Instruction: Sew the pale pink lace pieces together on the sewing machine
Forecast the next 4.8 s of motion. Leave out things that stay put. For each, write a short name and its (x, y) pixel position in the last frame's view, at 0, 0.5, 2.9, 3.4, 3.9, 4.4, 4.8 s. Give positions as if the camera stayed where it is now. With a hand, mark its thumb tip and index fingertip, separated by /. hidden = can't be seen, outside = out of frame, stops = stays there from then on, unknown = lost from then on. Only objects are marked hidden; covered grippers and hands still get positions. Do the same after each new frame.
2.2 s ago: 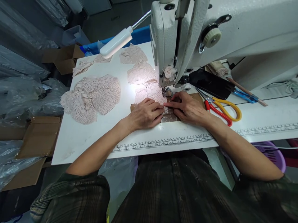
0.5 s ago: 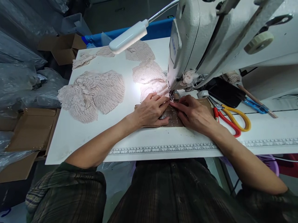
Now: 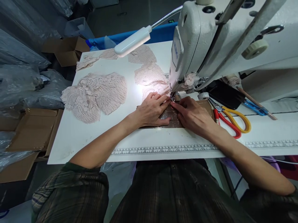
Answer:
pale pink lace piece: (155, 90) (154, 89) (149, 106) (149, 106) (149, 108) (150, 111) (149, 113)
left hand: (170, 118)/(171, 104) (171, 117)/(170, 101) (152, 96)/(150, 96) (144, 98)/(150, 92) (144, 102)/(147, 95) (167, 106)/(167, 99) (167, 102)/(165, 96)

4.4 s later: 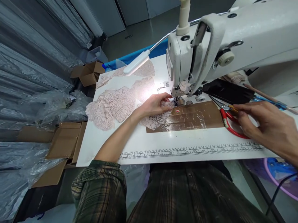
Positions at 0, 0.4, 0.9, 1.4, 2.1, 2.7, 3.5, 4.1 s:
scissors with red and yellow handles: (230, 116) (231, 116) (227, 117) (192, 115) (193, 115) (194, 112) (222, 119) (221, 116)
left hand: (172, 110)/(171, 103) (171, 107)/(169, 101) (170, 107)/(167, 99) (168, 109)/(167, 99) (169, 108)/(166, 98) (168, 109)/(166, 99) (160, 102)/(163, 97) (167, 105)/(165, 104)
right hand: (240, 115)/(232, 110) (235, 123)/(234, 110) (229, 125)/(225, 106) (183, 116)/(188, 107) (181, 116)/(191, 115) (180, 114)/(188, 115) (221, 125)/(218, 111) (222, 122)/(219, 106)

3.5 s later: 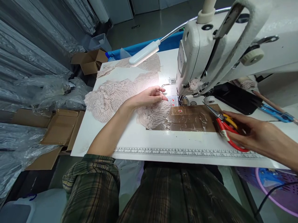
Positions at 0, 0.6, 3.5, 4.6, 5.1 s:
pale pink lace piece: (154, 113) (156, 117) hidden (159, 87) (159, 87)
pale pink lace piece: hidden hidden hidden (94, 107) (117, 113)
scissors with red and yellow handles: (225, 125) (224, 121) hidden (272, 135) (272, 135)
left hand: (163, 99)/(166, 94) (170, 104)/(168, 102) unknown

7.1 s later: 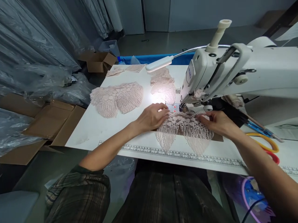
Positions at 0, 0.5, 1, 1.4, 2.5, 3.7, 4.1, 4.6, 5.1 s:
pale pink lace piece: (183, 129) (179, 128) (165, 128) (166, 127) (166, 126) (167, 127) (165, 130) (168, 131) (169, 133)
left hand: (168, 117)/(168, 113) (173, 122)/(173, 115) (166, 123)/(164, 111) (166, 121)/(162, 109) (166, 123)/(161, 109) (165, 117)/(167, 110) (178, 128)/(176, 117) (175, 119)/(171, 116) (175, 119)/(171, 120)
right hand: (196, 118)/(199, 123) (185, 119)/(185, 118) (187, 121)/(182, 116) (184, 126)/(176, 119) (186, 128)/(176, 124) (185, 130)/(176, 127) (185, 131)/(177, 128) (185, 130)/(177, 127) (186, 127)/(179, 117)

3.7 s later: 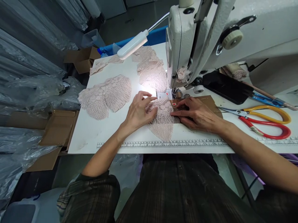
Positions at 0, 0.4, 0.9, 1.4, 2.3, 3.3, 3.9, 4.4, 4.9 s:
pale pink lace piece: (162, 118) (160, 121) (162, 121) (163, 124) (162, 124) (163, 125) (163, 123) (164, 123) (166, 119)
left hand: (157, 107)/(158, 100) (173, 116)/(170, 105) (167, 108)/(164, 105) (167, 108)/(163, 109) (170, 109)/(164, 94) (170, 106)/(166, 94) (166, 105)/(169, 108) (170, 115)/(171, 106) (169, 113)/(173, 103)
right hand: (180, 118)/(170, 116) (181, 118)/(171, 117) (180, 118)/(171, 116) (179, 115)/(172, 105) (169, 107)/(166, 104) (171, 102)/(170, 97) (180, 123)/(169, 121) (181, 122)/(170, 120) (182, 115)/(173, 114)

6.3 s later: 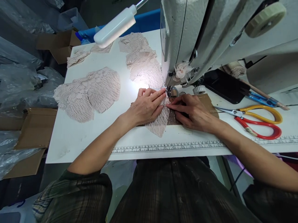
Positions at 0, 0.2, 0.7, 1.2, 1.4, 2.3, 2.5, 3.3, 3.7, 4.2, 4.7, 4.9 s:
pale pink lace piece: (157, 115) (158, 115) (158, 115) (158, 115) (158, 115) (156, 106) (155, 106) (153, 105) (154, 104) (156, 102) (157, 105) (158, 104)
left hand: (162, 106)/(167, 97) (162, 106)/(168, 97) (163, 107)/(168, 98) (164, 106)/(167, 100) (165, 106)/(169, 101) (157, 85)/(158, 82) unknown
right hand: (176, 113)/(164, 108) (176, 112)/(165, 108) (176, 113)/(167, 108) (176, 114)/(166, 109) (176, 114)/(164, 108) (180, 107)/(172, 97) (181, 106)/(173, 98) (172, 127)/(170, 118) (172, 121)/(172, 120) (174, 125)/(165, 124) (175, 125)/(164, 125) (175, 120)/(163, 116)

